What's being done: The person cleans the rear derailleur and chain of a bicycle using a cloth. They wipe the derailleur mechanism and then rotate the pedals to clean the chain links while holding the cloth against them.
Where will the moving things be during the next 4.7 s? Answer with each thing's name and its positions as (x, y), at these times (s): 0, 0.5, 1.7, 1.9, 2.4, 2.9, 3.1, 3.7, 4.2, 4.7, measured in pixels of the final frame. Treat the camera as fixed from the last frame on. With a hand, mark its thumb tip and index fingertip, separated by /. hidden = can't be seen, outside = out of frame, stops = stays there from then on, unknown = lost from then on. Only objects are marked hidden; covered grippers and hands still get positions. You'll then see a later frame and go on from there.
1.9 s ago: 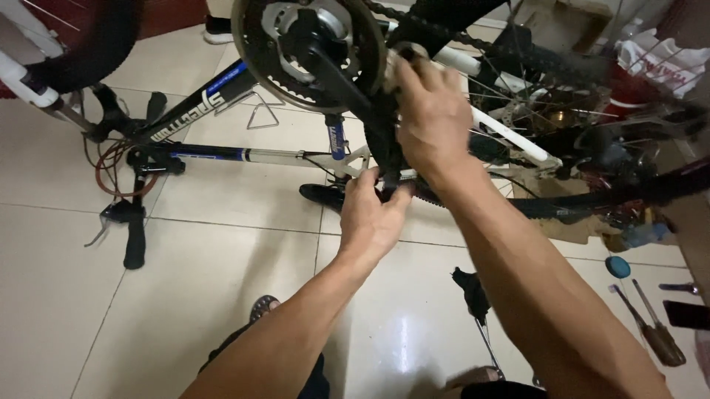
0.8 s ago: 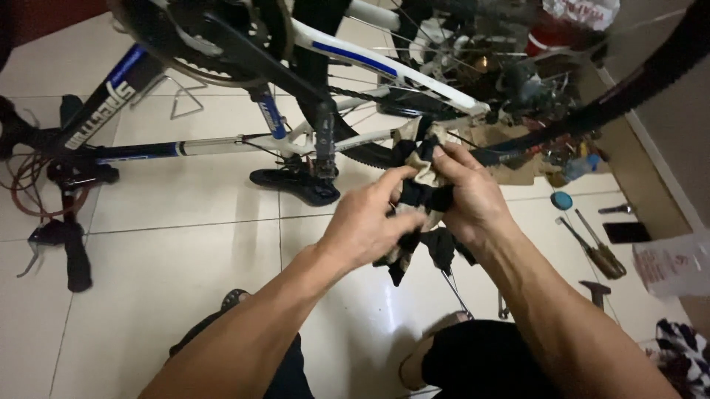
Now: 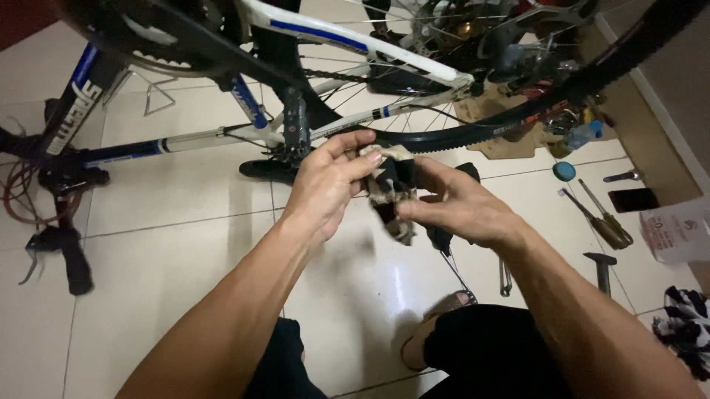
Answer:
black, white and beige patterned cloth: (390, 186) (411, 180) (388, 185) (400, 173) (393, 183) (394, 196) (408, 206) (403, 197) (391, 184) (452, 154)
left hand: (384, 158)/(374, 134) (421, 197)/(398, 175) (360, 149)/(364, 155) (354, 144)/(361, 154) (347, 132)/(351, 134) (373, 142)/(373, 151) (436, 209)/(418, 203) (377, 163)/(384, 157) (372, 161)/(381, 151) (419, 216)/(407, 196)
right hand: (384, 208)/(386, 162) (422, 150)/(420, 167) (433, 173)/(429, 163) (458, 148)/(451, 136) (438, 160)/(428, 144) (412, 184)/(408, 161) (412, 188)/(405, 168) (426, 174)/(418, 145) (402, 219)/(395, 191) (482, 164)/(461, 123)

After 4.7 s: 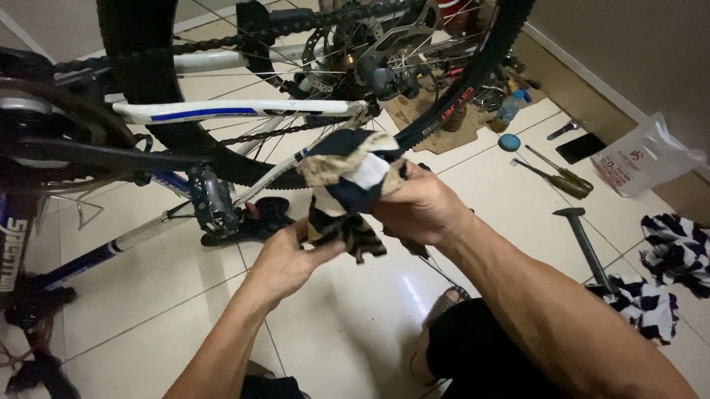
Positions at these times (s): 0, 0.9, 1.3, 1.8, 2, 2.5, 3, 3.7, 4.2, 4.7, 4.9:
black, white and beige patterned cloth: (349, 183) (417, 99) (420, 39) (435, 39) (406, 47) (417, 43) (398, 52) (380, 60) (476, 44) (474, 30) (430, 31)
left hand: (347, 245)/(337, 227) (326, 201)/(322, 175) (262, 185)/(208, 152) (221, 204)/(179, 171) (223, 205)/(183, 168) (222, 206)/(183, 170) (223, 202)/(187, 165) (223, 201)/(189, 162) (227, 204)/(194, 163) (227, 202)/(190, 163) (226, 203)/(188, 165)
right hand: (362, 190)/(334, 159) (432, 113)/(427, 76) (429, 30)/(430, 39) (447, 37)/(443, 14) (405, 41)/(404, 35) (445, 53)/(422, 14) (409, 40)/(405, 31) (430, 53)/(404, 49) (478, 49)/(481, 19) (467, 24)/(480, 7) (429, 30)/(443, 11)

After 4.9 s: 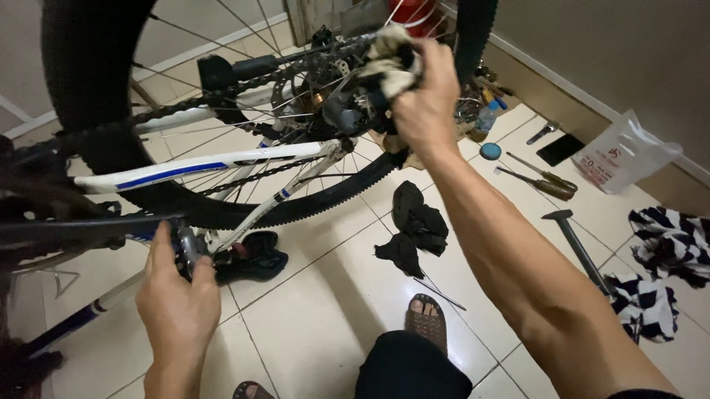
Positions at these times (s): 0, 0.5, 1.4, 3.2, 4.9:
black, white and beige patterned cloth: (390, 69) (406, 54) (423, 84) (354, 352) (354, 366)
right hand: (390, 68)/(400, 49) (392, 57)/(409, 43) (436, 93)/(436, 70) (370, 335)/(346, 324) (361, 337)/(334, 341)

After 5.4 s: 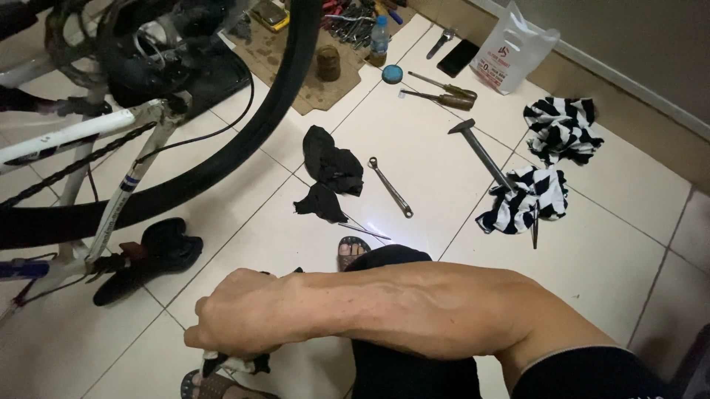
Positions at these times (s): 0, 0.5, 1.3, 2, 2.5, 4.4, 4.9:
black, white and beige patterned cloth: (237, 357) (245, 354) (245, 358) (246, 361) (253, 360) (254, 347) (250, 345)
bicycle wheel with black tire and sprockets: hidden (111, 39) (104, 58) (117, 54) (125, 52) (112, 57) (76, 69)
right hand: (242, 325)/(215, 336) (245, 330)/(219, 335) (250, 332)/(228, 337) (250, 334)/(231, 340) (259, 337)/(238, 336) (257, 328)/(244, 326) (262, 318)/(236, 326)

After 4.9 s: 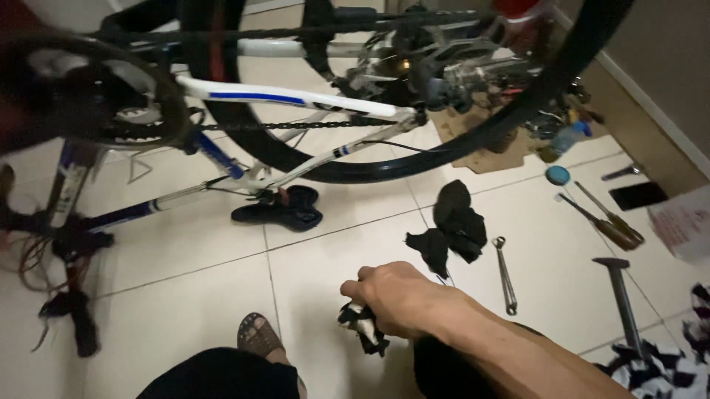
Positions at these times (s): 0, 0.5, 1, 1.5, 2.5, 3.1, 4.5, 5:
black, white and beige patterned cloth: (363, 324) (354, 211) (295, 99) (271, 105) (329, 102) (317, 104) (310, 161) (298, 175)
bicycle pedal with black crank: (64, 172) outside outside hidden hidden hidden hidden hidden
bicycle wheel with black tire and sprockets: (401, 64) (407, 63) (407, 62) (420, 62) stops
right hand: (385, 309)/(358, 301) (363, 208)/(356, 185) (295, 127)/(270, 89) (285, 138)/(261, 120) (344, 130)/(318, 115) (323, 117)/(311, 101) (313, 172)/(299, 160) (307, 189)/(283, 171)

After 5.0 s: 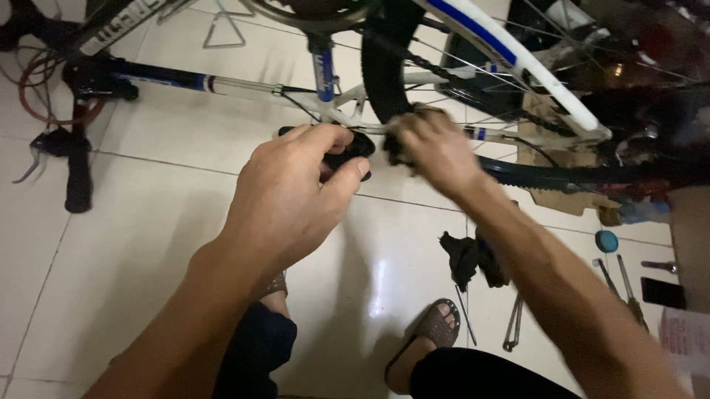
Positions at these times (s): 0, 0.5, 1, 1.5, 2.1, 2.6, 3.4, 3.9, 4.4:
black, white and beige patterned cloth: (408, 135) (358, 159) (347, 125) (353, 98) (350, 111) (387, 204) (479, 166) (487, 177) (492, 168)
left hand: (360, 161)/(350, 142) (356, 149)/(342, 157) (349, 119)/(327, 108) (353, 110)/(349, 106) (352, 111)/(344, 117) (379, 194)/(377, 193) (411, 82)/(391, 56) (405, 92)/(383, 77) (408, 93)/(386, 78)
right hand: (407, 155)/(396, 123) (361, 163)/(358, 142) (359, 201)/(376, 160) (380, 232)/(379, 225) (389, 214)/(388, 206) (393, 206)/(391, 192) (473, 181)/(481, 177) (480, 183)/(488, 185) (492, 179)/(498, 158)

